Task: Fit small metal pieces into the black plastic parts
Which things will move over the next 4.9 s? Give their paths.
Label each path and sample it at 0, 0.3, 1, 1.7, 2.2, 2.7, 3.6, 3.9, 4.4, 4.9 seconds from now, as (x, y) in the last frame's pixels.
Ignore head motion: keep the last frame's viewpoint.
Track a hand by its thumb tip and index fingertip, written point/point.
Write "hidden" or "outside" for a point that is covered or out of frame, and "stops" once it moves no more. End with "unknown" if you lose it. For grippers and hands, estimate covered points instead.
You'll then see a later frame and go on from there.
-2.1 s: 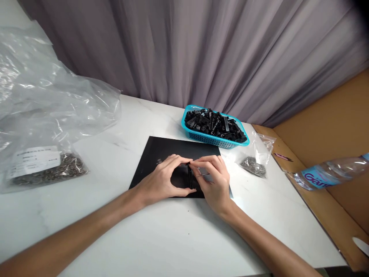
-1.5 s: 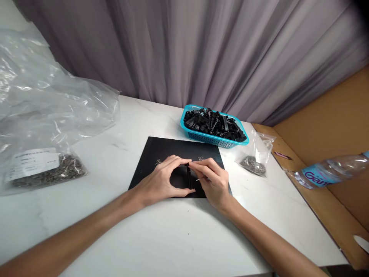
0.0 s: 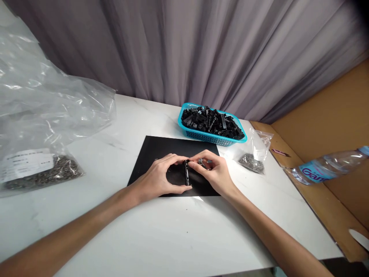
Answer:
right hand: (191, 162)/(191, 162) (192, 163)/(189, 164) (197, 162)/(194, 156) (197, 165)/(189, 157) (194, 163)/(196, 167) (196, 165)/(194, 168) (195, 165)/(196, 172) (195, 166)/(193, 172) (192, 172)/(188, 173) (195, 164)/(191, 166)

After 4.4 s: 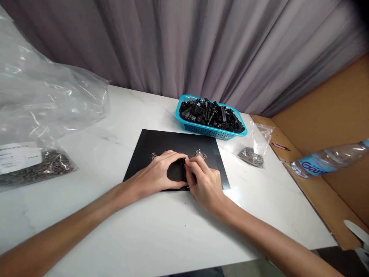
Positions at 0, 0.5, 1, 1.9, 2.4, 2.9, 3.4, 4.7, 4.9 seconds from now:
black plastic part: (184, 171) (185, 170) (186, 171) (185, 170) (185, 171) (184, 171) (152, 124) (179, 157) (179, 158)
left hand: (185, 181)/(188, 160) (187, 184)/(188, 160) (188, 185)/(191, 161) (188, 186)/(189, 160) (188, 186)/(189, 160) (186, 186)/(188, 158) (164, 130)/(155, 122) (178, 166)/(185, 142) (180, 168)/(185, 143)
right hand: (190, 167)/(186, 167) (193, 159)/(190, 161) (187, 158)/(191, 163) (202, 149)/(198, 157) (195, 154)/(191, 160) (201, 148)/(194, 158) (177, 167)/(174, 151) (184, 166)/(182, 169) (185, 168)/(183, 171)

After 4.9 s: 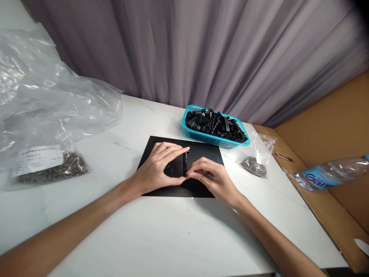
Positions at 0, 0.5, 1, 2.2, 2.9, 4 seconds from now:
black plastic part: (185, 164) (186, 164) (186, 170) (183, 161) (183, 165) (165, 137)
thin metal tool: hidden hidden (194, 184) (195, 168) (190, 177) hidden
left hand: (185, 173)/(191, 150) (185, 173)/(192, 150) (185, 176)/(195, 157) (185, 172)/(189, 149) (184, 172)/(187, 153) (171, 150)/(166, 132)
right hand: (191, 173)/(189, 177) (193, 175)/(189, 178) (192, 180)/(188, 185) (205, 163)/(196, 169) (199, 171)/(188, 177) (210, 156)/(201, 153)

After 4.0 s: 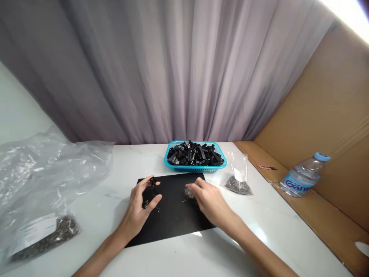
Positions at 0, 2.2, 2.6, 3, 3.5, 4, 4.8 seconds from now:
larger labeled clear bag of metal pieces: (44, 232) (44, 232) (44, 232) (44, 232) (56, 233) (74, 225) (123, 216)
bunch of tiny metal pins: (146, 205) (146, 205) (146, 205) (146, 205) (146, 205) (146, 213) (137, 199)

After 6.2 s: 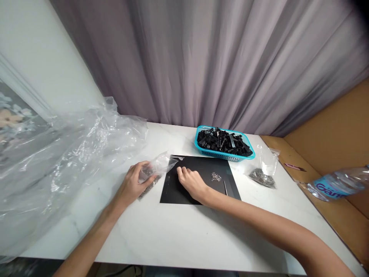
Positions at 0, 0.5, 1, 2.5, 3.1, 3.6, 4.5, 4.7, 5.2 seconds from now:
right hand: (187, 176)/(181, 175) (182, 164)/(185, 168) (169, 164)/(166, 164) (182, 165)/(181, 168) (183, 166)/(179, 165) (189, 180)/(188, 182) (164, 165)/(165, 166) (165, 166)/(166, 164) (191, 162)/(191, 160)

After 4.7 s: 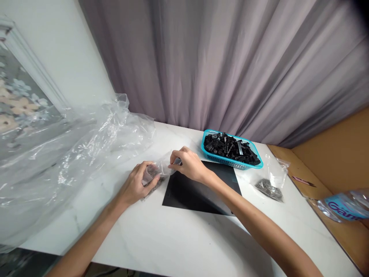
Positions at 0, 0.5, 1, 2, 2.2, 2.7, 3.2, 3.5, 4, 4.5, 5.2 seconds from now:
larger labeled clear bag of metal pieces: (156, 174) (153, 174) (157, 173) (166, 169) stops
small clear bag of metal pieces: (271, 182) (271, 182) (271, 182) (273, 176) (273, 181) (279, 179) (277, 180) (278, 178) (281, 181) (280, 180) (277, 181)
bunch of small silver metal pieces: (224, 180) (224, 180) (224, 180) (224, 177) (224, 178) (225, 171) (246, 163) (292, 153) hidden hidden hidden
left hand: (159, 176)/(155, 168) (157, 171)/(151, 161) unknown
right hand: (171, 166)/(172, 165) (197, 165)/(197, 162) (252, 170)/(249, 168) (289, 169)/(283, 166) (285, 176)/(280, 174) (303, 168)/(299, 169) (294, 176)/(290, 164) (295, 172)/(294, 164) (306, 169)/(309, 165) stops

